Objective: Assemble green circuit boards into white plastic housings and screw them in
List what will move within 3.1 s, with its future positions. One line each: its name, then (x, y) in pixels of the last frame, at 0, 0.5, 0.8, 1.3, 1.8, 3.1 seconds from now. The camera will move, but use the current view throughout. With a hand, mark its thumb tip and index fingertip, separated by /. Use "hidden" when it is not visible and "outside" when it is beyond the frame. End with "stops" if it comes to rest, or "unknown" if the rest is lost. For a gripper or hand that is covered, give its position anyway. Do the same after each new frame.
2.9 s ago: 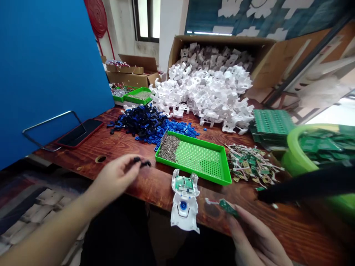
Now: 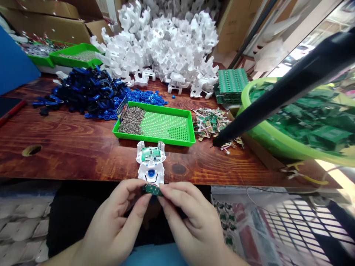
small green circuit board with wire: (153, 190) (150, 184) (149, 183) (150, 180) (148, 187) (147, 243)
small black plastic part: (148, 190) (144, 186) (143, 184) (144, 181) (143, 188) (152, 224)
left hand: (150, 196)/(149, 188) (147, 186)/(148, 182) (145, 188)/(144, 183) (146, 186)/(146, 182) (145, 193)/(148, 188) (126, 240)/(139, 230)
right hand: (167, 203)/(158, 191) (164, 196)/(154, 182) (161, 193)/(151, 180) (162, 190)/(153, 182) (164, 198)/(152, 187) (168, 237)/(164, 233)

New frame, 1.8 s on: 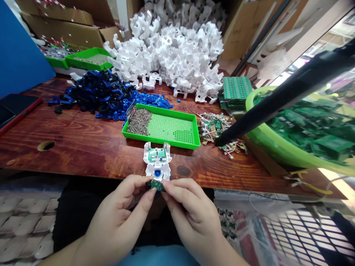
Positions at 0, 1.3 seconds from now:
small green circuit board with wire: (157, 185) (158, 237)
small black plastic part: (153, 185) (161, 220)
left hand: (154, 191)/(158, 186) (135, 235)/(151, 224)
right hand: (171, 197)/(162, 186) (177, 233)/(175, 228)

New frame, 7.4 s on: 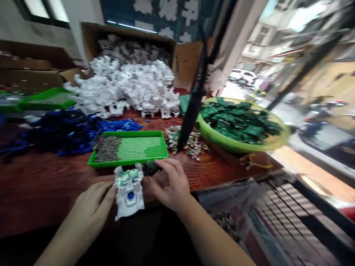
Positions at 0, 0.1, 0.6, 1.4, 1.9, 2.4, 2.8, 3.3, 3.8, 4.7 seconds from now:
white plastic housing with circuit board: (130, 190) (128, 191) (117, 196) (115, 218) (107, 224) (108, 222) (105, 221) (93, 215) (114, 210) (114, 217)
small green circuit board with wire: (150, 166) (140, 169) (131, 189) (126, 193) (118, 221) (112, 227) (105, 233) (94, 231) (115, 221) (115, 227)
small black plastic part: (150, 170) (140, 174) (129, 196) (125, 199) (118, 232) (115, 234) (109, 239) (112, 233) (114, 227) (116, 235)
left hand: (114, 188)/(116, 186) (115, 187)/(117, 185) (122, 207)/(119, 184) (123, 235)/(114, 206) (113, 243)/(110, 208) (115, 232)/(115, 206) (112, 225)/(111, 198) unknown
right hand: (153, 179)/(156, 162) (142, 182)/(144, 165) (133, 204)/(132, 186) (133, 206)/(126, 188) (129, 237)/(119, 215) (125, 238)/(114, 221) (114, 246)/(109, 225) (106, 247)/(102, 221) (117, 228)/(119, 206) (124, 224)/(119, 219)

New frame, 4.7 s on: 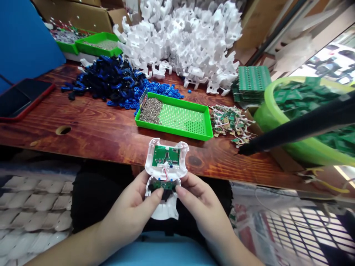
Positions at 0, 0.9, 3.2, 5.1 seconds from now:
white plastic housing with circuit board: (165, 177) (167, 162) (178, 162) (171, 155)
small green circuit board with wire: (164, 185) (167, 166) (177, 165) (172, 161)
small black plastic part: (165, 192) (169, 173) (179, 170) (170, 168)
left hand: (166, 184)/(168, 164) (170, 166)/(172, 158) (179, 160)/(178, 148) (179, 166)/(181, 152)
right hand: (175, 186)/(167, 179) (296, 139)/(340, 129) unknown

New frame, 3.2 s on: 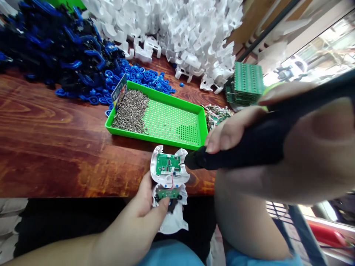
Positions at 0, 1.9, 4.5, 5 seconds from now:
white plastic housing with circuit board: (169, 188) (161, 181) (168, 194) (168, 197)
small green circuit board with wire: (168, 194) (162, 191) (165, 201) (165, 204)
small black plastic part: (171, 202) (159, 202) (167, 212) (166, 215)
left hand: (172, 188)/(169, 165) (172, 201)/(174, 174) (172, 201)/(169, 168) (169, 206)/(170, 167)

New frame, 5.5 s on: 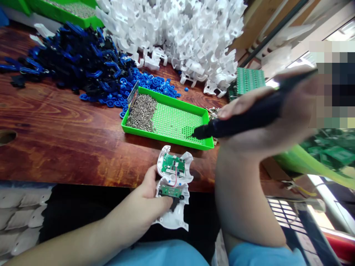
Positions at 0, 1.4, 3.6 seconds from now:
white plastic housing with circuit board: (173, 186) (173, 178) (174, 177)
small green circuit board with wire: (170, 192) (171, 184) (172, 184)
small black plastic part: (174, 201) (175, 192) (175, 193)
left hand: (179, 195)/(172, 167) (180, 190)/(175, 162) (178, 193)/(174, 159)

